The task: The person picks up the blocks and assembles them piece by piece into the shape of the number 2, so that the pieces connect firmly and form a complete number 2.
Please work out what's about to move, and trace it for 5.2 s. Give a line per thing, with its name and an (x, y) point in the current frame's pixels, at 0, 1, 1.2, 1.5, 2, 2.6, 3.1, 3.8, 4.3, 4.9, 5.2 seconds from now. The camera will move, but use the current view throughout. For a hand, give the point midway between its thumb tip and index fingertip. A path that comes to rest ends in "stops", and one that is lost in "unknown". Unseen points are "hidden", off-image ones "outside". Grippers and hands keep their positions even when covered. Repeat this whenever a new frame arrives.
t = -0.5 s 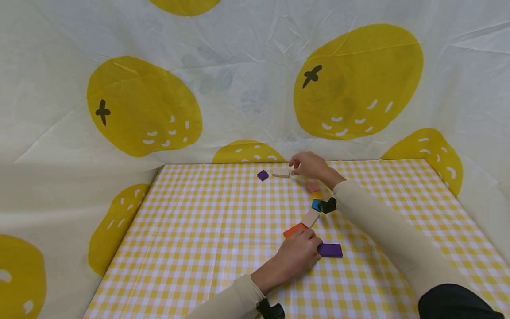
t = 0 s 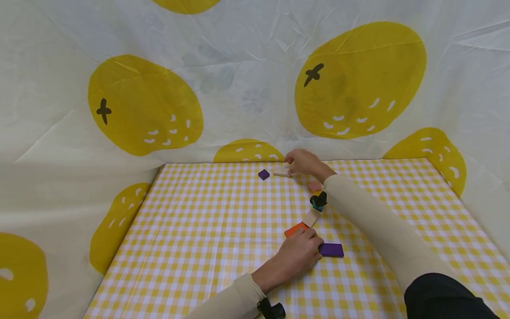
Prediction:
plain wooden rectangular block: (281, 172) (287, 174) (289, 175) (295, 176) (299, 178) stops
right hand: (291, 168) (294, 175) (298, 176) (302, 177) (307, 178) (309, 179) (311, 179) (312, 179) (313, 180) (302, 171) (291, 169)

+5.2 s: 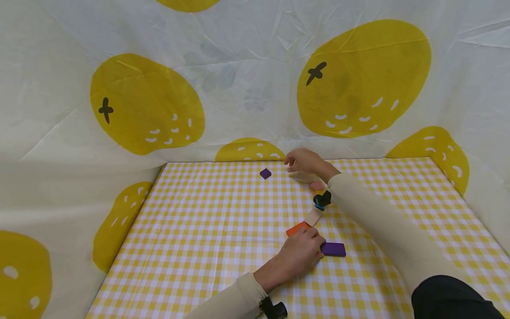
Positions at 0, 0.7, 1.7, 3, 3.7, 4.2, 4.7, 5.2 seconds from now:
small purple square block: (265, 174) (265, 174) (271, 176) (286, 176) stops
right hand: (292, 168) (273, 169) (276, 177) (293, 177) stops

